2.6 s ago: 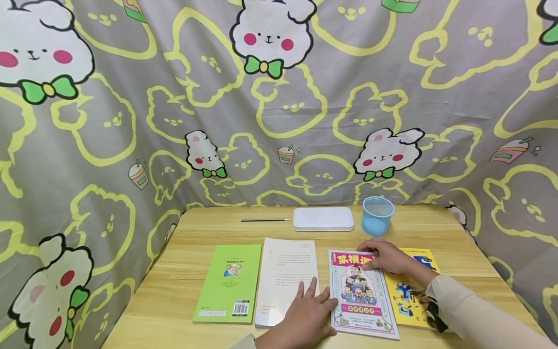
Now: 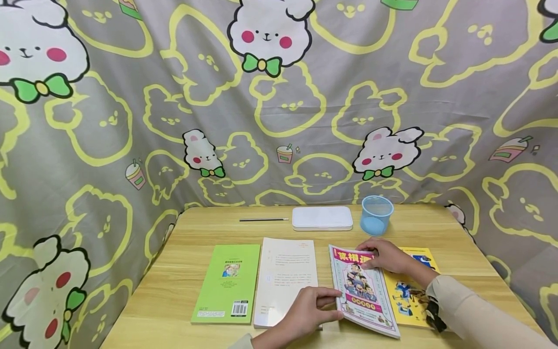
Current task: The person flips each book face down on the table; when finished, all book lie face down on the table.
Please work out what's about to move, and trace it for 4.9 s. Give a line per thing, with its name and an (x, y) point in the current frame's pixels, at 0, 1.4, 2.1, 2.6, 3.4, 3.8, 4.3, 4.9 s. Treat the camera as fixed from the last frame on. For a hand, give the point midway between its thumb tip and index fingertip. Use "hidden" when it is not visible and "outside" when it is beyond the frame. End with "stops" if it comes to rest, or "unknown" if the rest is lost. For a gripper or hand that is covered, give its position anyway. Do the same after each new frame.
pale blue book with pink title: (361, 288) (352, 279) (344, 276) (335, 274) (334, 271) (338, 271) (342, 274) (346, 277)
left hand: (345, 309) (346, 296) (349, 296) (348, 298) (355, 297) (354, 292) (352, 301) (350, 311)
right hand: (359, 260) (344, 244) (339, 235) (337, 232) (339, 230) (345, 230) (349, 234) (353, 240)

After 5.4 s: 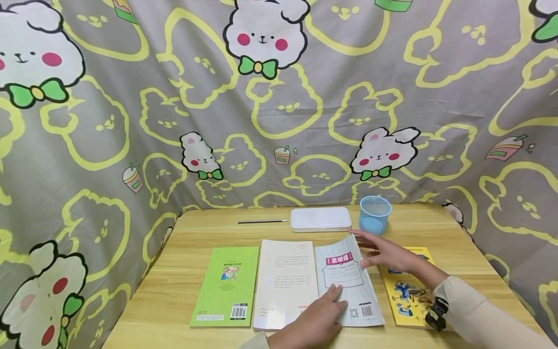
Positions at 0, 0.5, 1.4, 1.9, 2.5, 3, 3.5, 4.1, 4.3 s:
right hand: (357, 247) (364, 254) (363, 259) (362, 259) (372, 257) (387, 257) (405, 257) (416, 256) (416, 256)

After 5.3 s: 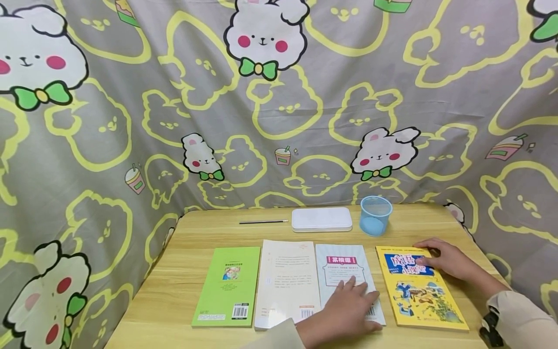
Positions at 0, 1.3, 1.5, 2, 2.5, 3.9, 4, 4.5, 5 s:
yellow illustrated book: (418, 285) (418, 285) (418, 285) (418, 285) (420, 284) (411, 278) (409, 278) (402, 274) (396, 272)
left hand: (385, 314) (412, 313) (413, 312) (413, 312) (415, 311) (419, 295) (419, 294) stops

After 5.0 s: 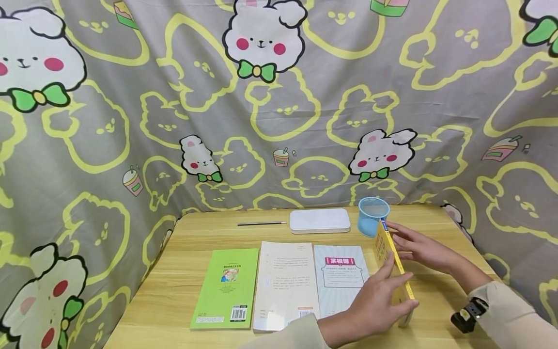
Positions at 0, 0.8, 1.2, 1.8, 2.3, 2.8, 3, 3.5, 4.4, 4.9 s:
yellow illustrated book: (394, 272) (395, 272) (398, 273) (405, 275) (408, 278) (409, 281) (408, 281) stops
left hand: (419, 291) (419, 289) (413, 299) (413, 314) (412, 318) (410, 323) (410, 322) (408, 320) stops
right hand: (391, 232) (395, 229) (399, 230) (407, 233) (415, 238) (417, 244) (416, 246) (413, 250) stops

